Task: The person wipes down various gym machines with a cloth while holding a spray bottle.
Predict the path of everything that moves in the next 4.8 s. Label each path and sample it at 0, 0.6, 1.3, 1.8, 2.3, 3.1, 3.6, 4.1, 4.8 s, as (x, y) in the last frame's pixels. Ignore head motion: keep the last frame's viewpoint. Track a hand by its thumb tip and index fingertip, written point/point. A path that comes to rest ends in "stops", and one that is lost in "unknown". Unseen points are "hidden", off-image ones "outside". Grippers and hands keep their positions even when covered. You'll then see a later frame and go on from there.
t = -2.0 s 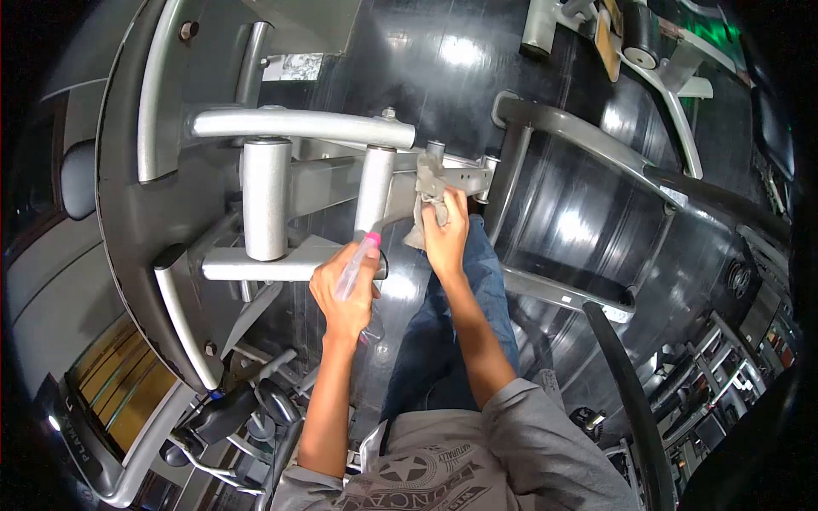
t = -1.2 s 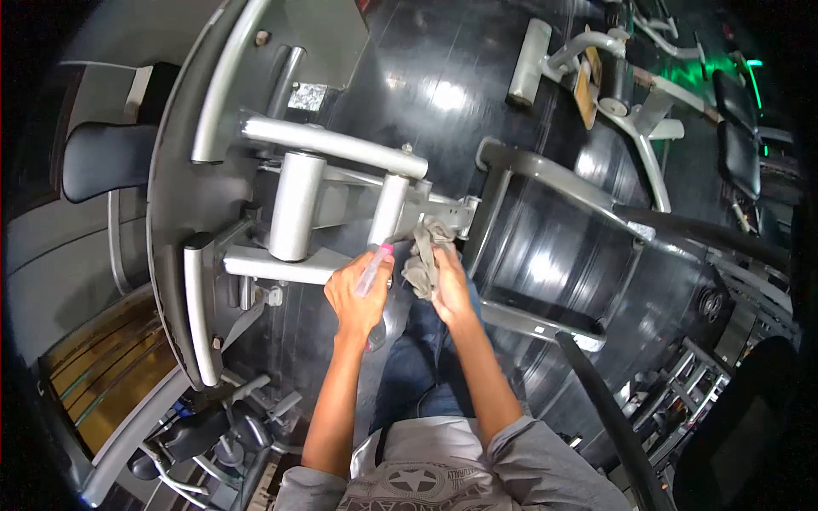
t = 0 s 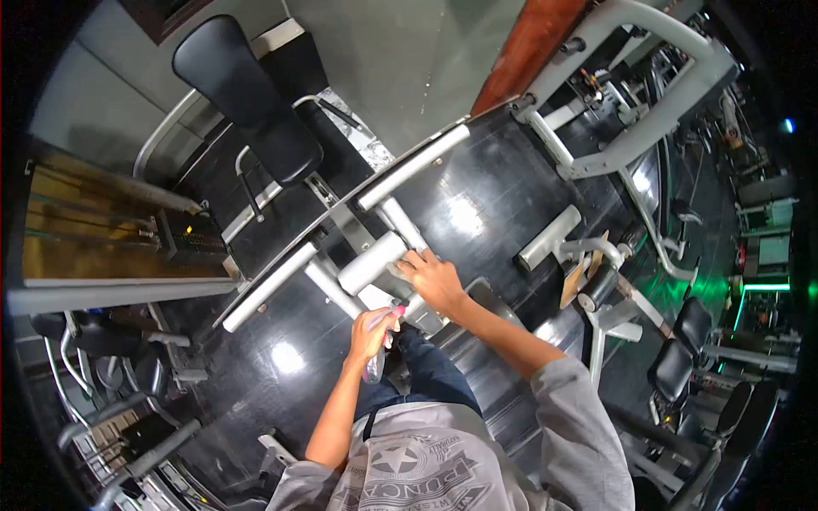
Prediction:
clear spray bottle with pink nozzle: (380, 345) (379, 327) (385, 285) (385, 283) (384, 286) (385, 283) stops
crumpled grey-beige cloth: (404, 268) (424, 280) (450, 283) (449, 302) (435, 257) (422, 223) (434, 231) (417, 227) (433, 235)
left hand: (396, 308)/(396, 324) (385, 278)/(391, 295) (390, 245)/(394, 254) (384, 243)/(390, 251) (378, 244)/(386, 253) (377, 242)/(386, 254) (376, 240)/(384, 253) stops
right hand: (415, 276)/(403, 261) (430, 288)/(431, 286) (454, 294)/(455, 274) (457, 293)/(449, 288) (431, 269)/(439, 247) (419, 227)/(426, 212) (431, 229)/(433, 218) (410, 223)/(410, 216) (433, 240)/(434, 234)

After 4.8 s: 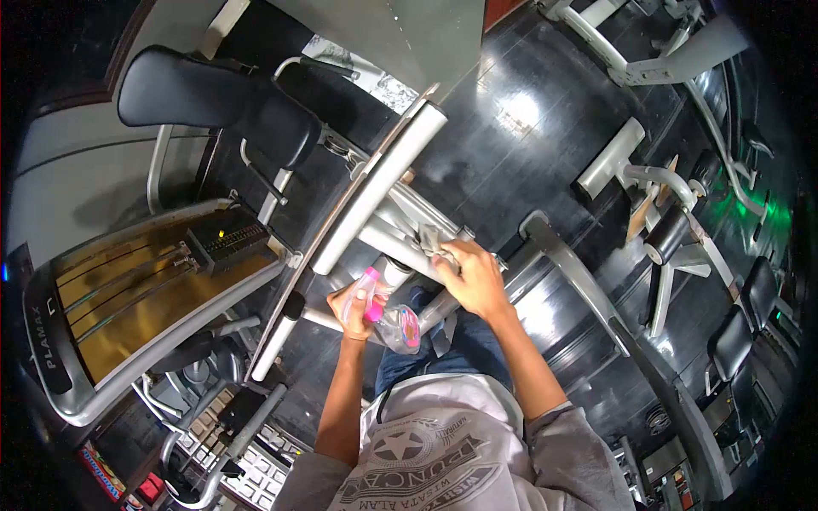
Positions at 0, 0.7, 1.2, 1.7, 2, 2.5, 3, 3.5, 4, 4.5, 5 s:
clear spray bottle with pink nozzle: (387, 319) (388, 319) (387, 320) (387, 319) (368, 347) (310, 358) (320, 334) (324, 330) (327, 331) (319, 335) (309, 339)
crumpled grey-beige cloth: (437, 247) (394, 200) (402, 202) (448, 244) (394, 196) (361, 228) (370, 222) (438, 131) (421, 160) (400, 219) (372, 262)
left hand: (358, 288)/(378, 280) (359, 287)/(379, 283) (357, 287)/(377, 280) (357, 285)/(378, 275) (343, 320)/(364, 297) (268, 334)/(298, 292) (307, 292)/(325, 277) (299, 287)/(324, 273) (303, 288)/(324, 271) (278, 281)/(321, 272) (268, 271)/(315, 265)
right hand: (435, 258)/(441, 239) (389, 206)/(395, 204) (396, 204)/(403, 200) (446, 262)/(453, 231) (385, 218)/(391, 188) (378, 240)/(359, 232) (375, 240)/(365, 222) (452, 102)/(455, 87) (425, 162)/(443, 142) (402, 217)/(428, 188) (366, 251)/(374, 232)

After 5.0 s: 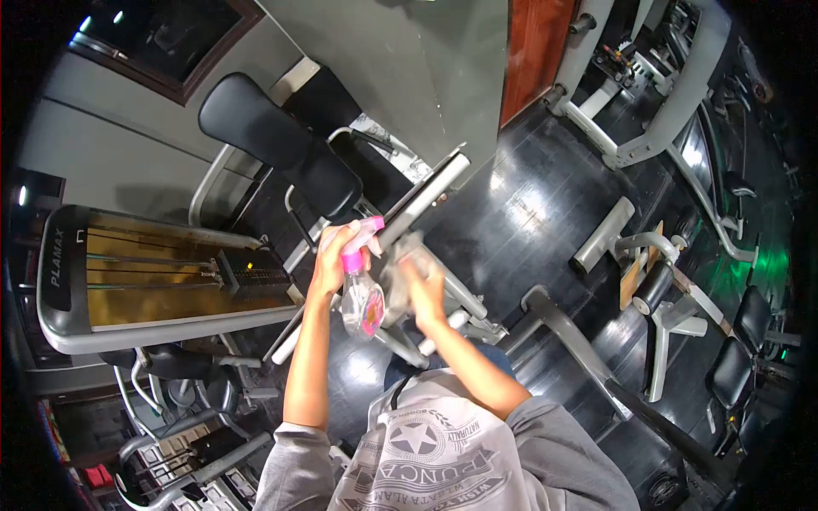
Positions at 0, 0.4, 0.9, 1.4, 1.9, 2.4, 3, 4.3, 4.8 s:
clear spray bottle with pink nozzle: (359, 287) (360, 288) (357, 291) (361, 291) (394, 297) (479, 448) outside outside outside
crumpled grey-beige cloth: (404, 271) (403, 258) (416, 238) (444, 296) (481, 333) (486, 466) outside outside outside
left hand: (352, 220)/(376, 237) (360, 223)/(378, 245) (362, 229)/(378, 247) (370, 244)/(384, 255) (422, 289)/(425, 291) (496, 461)/(493, 455) outside unknown
right hand: (403, 257)/(408, 250) (393, 254)/(409, 244) (406, 228)/(425, 218) (457, 279)/(448, 273) (492, 325)/(489, 312) (491, 466)/(516, 474) outside outside outside

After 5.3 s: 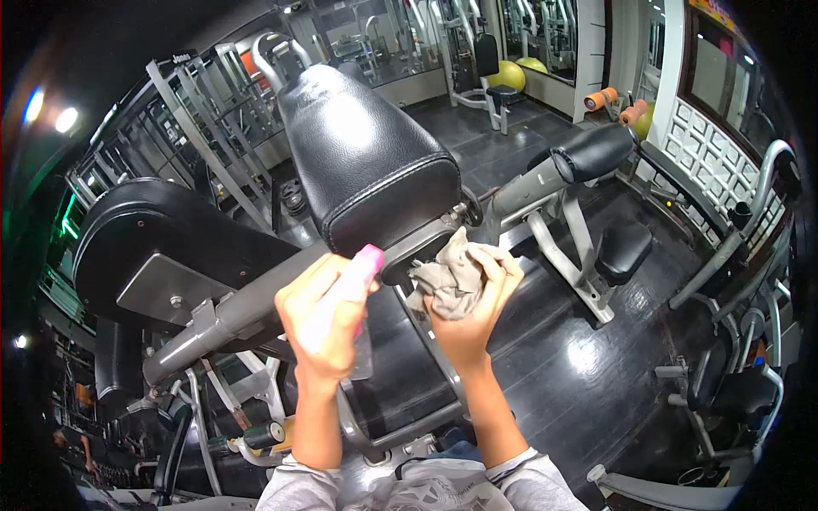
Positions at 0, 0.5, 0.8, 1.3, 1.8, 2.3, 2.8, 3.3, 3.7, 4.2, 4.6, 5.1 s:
clear spray bottle with pink nozzle: (357, 322) (361, 314) (333, 329) (315, 342) (309, 334) (309, 323) (303, 325) (286, 324) (275, 320) (272, 314) (280, 321) (277, 351)
crumpled grey-beige cloth: (450, 276) (487, 235) (405, 224) (425, 233) (453, 217) (452, 237) (391, 272) (364, 268) (355, 252) (437, 258) (365, 301) (405, 344)
left hand: (361, 280)/(372, 274) (375, 246)/(381, 255) (298, 267)/(343, 268) (283, 286)/(325, 289) (277, 281)/(317, 284) (282, 273)/(317, 278) (279, 273)/(317, 279) (265, 264)/(305, 274) (270, 274)/(302, 281) (266, 278)/(302, 287) (279, 278)/(309, 291) (280, 295)/(293, 313)
right hand: (429, 284)/(474, 247) (469, 237)/(495, 197) (408, 239)/(401, 196) (429, 240)/(424, 205) (444, 221)/(455, 176) (450, 236)/(449, 205) (404, 274)/(391, 241) (362, 269)/(353, 241) (349, 248)/(346, 220) (426, 261)/(439, 234) (363, 304)/(365, 279) (399, 326)/(411, 313)

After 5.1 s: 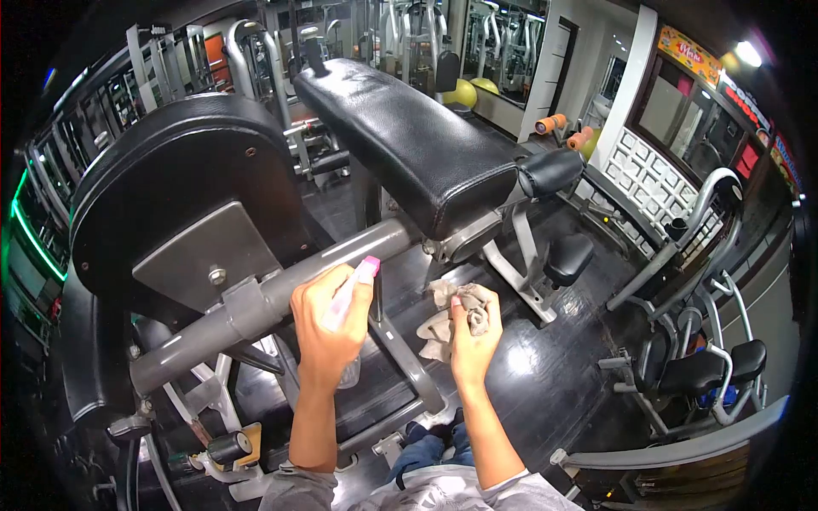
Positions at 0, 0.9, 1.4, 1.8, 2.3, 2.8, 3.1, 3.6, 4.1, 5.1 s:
clear spray bottle with pink nozzle: (349, 330) (260, 365) (261, 363) (259, 367) (258, 374) (212, 393) (206, 394) (205, 397) (211, 396) (149, 386)
crumpled grey-beige cloth: (455, 317) (342, 257) (389, 253) (399, 277) (378, 286) (299, 334) (355, 299) (346, 259) (329, 257) (281, 307)
left hand: (364, 268)/(362, 290) (246, 315)/(276, 321) (246, 320)/(277, 320) (244, 324)/(276, 324) (242, 325)/(277, 327) (179, 342)/(218, 344) (175, 338)/(215, 345) (173, 349)/(215, 346) (178, 344)/(220, 345) (81, 326)/(124, 301)
right hand: (449, 301)/(459, 289) (358, 271)/(337, 239) (389, 265)/(388, 233) (402, 264)/(412, 251) (390, 260)/(392, 251) (299, 313)/(314, 301) (350, 289)/(358, 273) (342, 267)/(339, 248) (324, 263)/(324, 248) (281, 318)/(282, 287)

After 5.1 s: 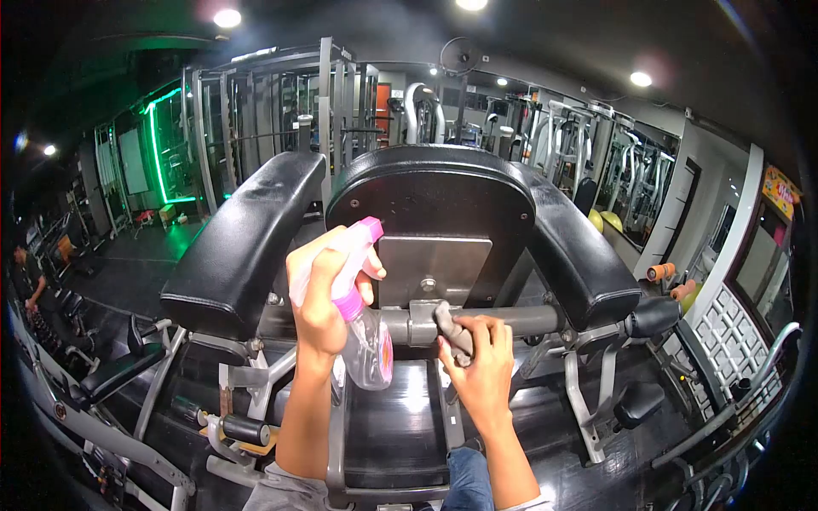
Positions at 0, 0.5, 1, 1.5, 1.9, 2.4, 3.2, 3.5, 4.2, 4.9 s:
clear spray bottle with pink nozzle: (359, 321) (330, 347) (317, 354) (320, 351) (335, 345) (349, 350) (355, 349) (340, 350) (309, 348) (299, 344)
crumpled grey-beige cloth: (452, 332) (467, 213) (374, 224) (355, 246) (510, 188) (507, 197) (509, 242) (454, 281) (459, 261) (383, 230)
left hand: (336, 237)/(377, 250) (338, 295)/(351, 293) (294, 298)/(332, 311) (289, 299)/(332, 310) (309, 291)/(352, 302) (332, 300)/(369, 313) (341, 297)/(370, 311) (327, 291)/(358, 306) (311, 303)/(336, 314) (293, 305)/(321, 317)
right hand: (445, 341)/(462, 318) (455, 207)/(466, 178) (377, 231)/(368, 207) (362, 260)/(350, 234) (500, 186)/(513, 163) (500, 202)/(508, 181) (498, 242)/(512, 223) (452, 290)/(453, 278) (453, 266)/(458, 247) (385, 246)/(372, 212)

